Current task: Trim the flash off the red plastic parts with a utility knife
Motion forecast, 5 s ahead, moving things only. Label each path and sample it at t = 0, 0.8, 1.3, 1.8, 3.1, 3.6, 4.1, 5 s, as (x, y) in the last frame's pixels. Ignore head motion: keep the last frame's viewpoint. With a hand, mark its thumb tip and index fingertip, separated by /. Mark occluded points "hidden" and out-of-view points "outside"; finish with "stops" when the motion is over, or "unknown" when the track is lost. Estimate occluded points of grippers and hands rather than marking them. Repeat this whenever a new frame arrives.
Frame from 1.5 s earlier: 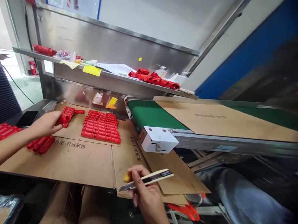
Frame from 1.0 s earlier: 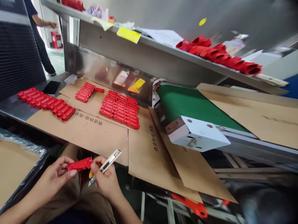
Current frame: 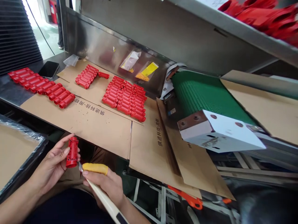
cream utility knife: (103, 197) (98, 198) (96, 197) (69, 202) (100, 191) (102, 190) (106, 160) (105, 188)
red plastic tube part: (73, 152) (73, 160) (73, 160) (73, 158) (76, 159) (77, 160) (74, 157) (68, 155)
left hand: (72, 148)/(74, 136) (77, 151)/(85, 148) (76, 150)/(83, 147) (77, 147)/(82, 145) (77, 159)/(75, 157) (77, 158)/(72, 151) (66, 158)/(80, 149) (74, 157)/(71, 150)
right hand: (88, 183)/(84, 172) (76, 189)/(70, 179) (75, 186)/(69, 179) (67, 211)/(63, 204) (86, 172)/(83, 165) (86, 171)/(84, 164) (87, 157)/(88, 163) (89, 169)/(86, 163)

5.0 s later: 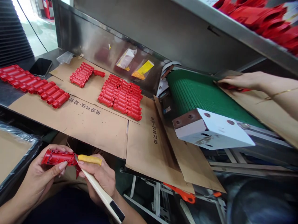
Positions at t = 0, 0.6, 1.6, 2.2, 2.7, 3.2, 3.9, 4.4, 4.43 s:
cream utility knife: (100, 190) (111, 207) (90, 199) (115, 181) (114, 170) (127, 166) (113, 165) (107, 190) (106, 198)
red plastic tube part: (61, 158) (62, 156) (61, 160) (68, 158) (70, 100) (68, 103) stops
red plastic tube part: (77, 82) (77, 82) (77, 82) (77, 82) (77, 82) (81, 81) (82, 162) (78, 160) (79, 160)
left hand: (67, 159)/(65, 152) (68, 158)/(65, 151) (70, 163)/(66, 154) (69, 159)/(64, 146) (72, 106)/(69, 104) (84, 81)/(82, 81) (81, 168)/(83, 160) (79, 157)/(74, 147) (79, 155)/(74, 147)
right hand: (83, 172)/(79, 165) (79, 197)/(74, 192) (82, 173)/(76, 165) (98, 162)/(95, 157) (103, 160)/(100, 155) (116, 155)/(110, 156) (94, 159)/(96, 158) (87, 171)/(86, 171) (86, 173)/(83, 171)

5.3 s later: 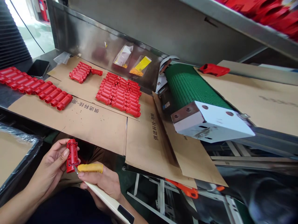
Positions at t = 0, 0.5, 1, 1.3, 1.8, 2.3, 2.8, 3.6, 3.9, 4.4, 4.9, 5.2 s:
cream utility knife: (105, 197) (107, 196) (104, 195) (102, 195) (102, 196) (107, 194) (125, 167) (108, 197) (107, 193) (107, 192) (110, 168) (118, 183)
red plastic tube part: (72, 156) (71, 156) (72, 155) (74, 160) (74, 161) (75, 162) (74, 167) (67, 158) (67, 158) (67, 156) (71, 160) (72, 158)
left hand: (71, 147)/(71, 141) (70, 148)/(72, 141) (69, 152)/(68, 144) (74, 162)/(73, 158) (74, 164)/(70, 159) (75, 164)/(71, 158) (73, 158)/(73, 146) (74, 158)/(75, 152) (72, 159)/(72, 152) (72, 157)/(69, 147) (75, 162)/(67, 143) (71, 158)/(67, 145)

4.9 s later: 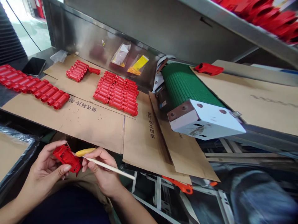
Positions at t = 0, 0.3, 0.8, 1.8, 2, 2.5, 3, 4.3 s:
cream utility knife: (107, 167) (115, 181) (108, 197) (95, 207) (93, 207) (93, 204) (111, 216) (107, 194)
red plastic tube part: (68, 159) (69, 157) (67, 158) (66, 168) (68, 170) (68, 170) (68, 166) (75, 164)
left hand: (72, 161)/(64, 143) (68, 157)/(64, 144) (64, 153)/(66, 140) (73, 153)/(79, 151) (75, 154)/(80, 154) (75, 154)/(81, 155) (75, 151)/(79, 150) (69, 166)/(70, 160)
right hand: (87, 163)/(86, 159) (97, 190)/(90, 189) (82, 181)/(78, 172) (69, 195)/(62, 189) (66, 195)/(58, 187) (65, 193)/(59, 185) outside (87, 174)/(84, 165)

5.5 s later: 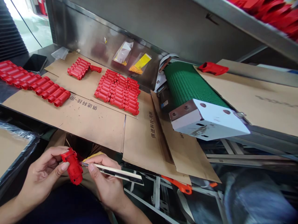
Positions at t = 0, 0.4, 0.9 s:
cream utility knife: (113, 172) (113, 185) (111, 183)
right hand: (91, 164)/(86, 163) (88, 169)/(85, 161) (88, 168)/(85, 160)

